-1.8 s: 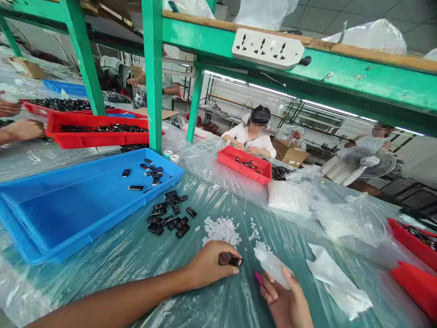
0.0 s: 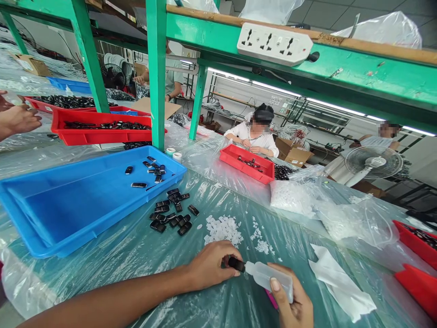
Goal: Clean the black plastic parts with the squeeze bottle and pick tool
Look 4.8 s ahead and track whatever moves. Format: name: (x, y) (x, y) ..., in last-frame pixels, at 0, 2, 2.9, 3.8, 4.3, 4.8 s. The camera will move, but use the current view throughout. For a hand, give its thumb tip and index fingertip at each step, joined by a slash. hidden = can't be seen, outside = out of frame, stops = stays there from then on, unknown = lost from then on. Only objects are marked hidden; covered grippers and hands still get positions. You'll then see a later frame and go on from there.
translucent squeeze bottle: (270, 279) (272, 285) (271, 284) (271, 287) (277, 280) (282, 273)
left hand: (243, 275)/(243, 266) (242, 276)/(245, 267) (243, 282)/(242, 269) (241, 276)/(248, 273) (242, 277)/(242, 271) (246, 280)/(241, 265)
right hand: (273, 275)/(270, 269) (269, 281)/(270, 275) (272, 280)/(269, 275) (270, 285)/(269, 277) unknown

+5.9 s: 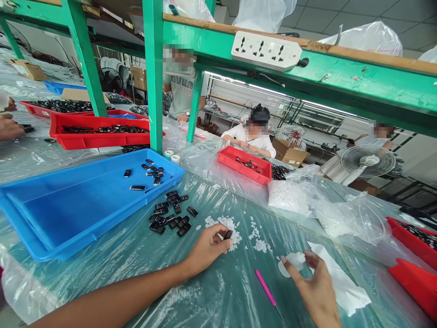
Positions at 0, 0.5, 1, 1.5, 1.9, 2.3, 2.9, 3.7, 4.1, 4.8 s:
black plastic part: (227, 235) (224, 228) (232, 241) (233, 244) (239, 261) (239, 261) (239, 258) (236, 256) (237, 260) (240, 266)
small white plastic insert: hidden hidden hidden (243, 247) (251, 256) (247, 259) (246, 258) (246, 256) (248, 262) (250, 268)
left hand: (235, 241)/(231, 241) (233, 232)/(232, 234) (239, 248)/(239, 246) (239, 252)/(240, 251) (247, 271)/(249, 271) (247, 270)/(250, 276) (245, 263)/(244, 278) (245, 264)/(247, 264) (246, 267)/(249, 272) (248, 272)/(248, 283)
right hand: (286, 259)/(303, 254) (241, 269)/(236, 254) (239, 246)/(231, 245) (245, 248)/(241, 243) (255, 261)/(255, 255) (251, 268)/(248, 261) (248, 268)/(245, 256) (250, 254)/(248, 255) (253, 263)/(249, 260) (252, 267)/(250, 262)

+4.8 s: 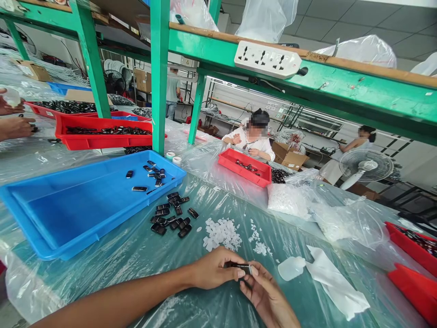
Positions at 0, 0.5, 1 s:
left hand: (249, 274)/(248, 284) (243, 248)/(250, 275) (247, 270)/(251, 277)

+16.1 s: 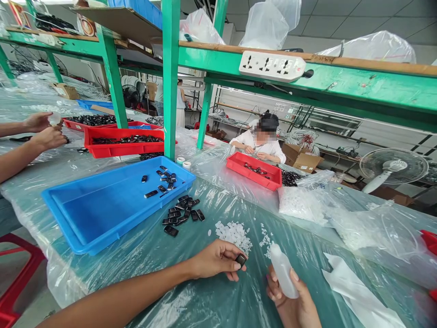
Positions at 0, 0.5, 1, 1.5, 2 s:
translucent squeeze bottle: (283, 272) (282, 271) (281, 271) (271, 273) (274, 276)
left hand: (243, 270)/(248, 264) (245, 282)/(247, 264) stops

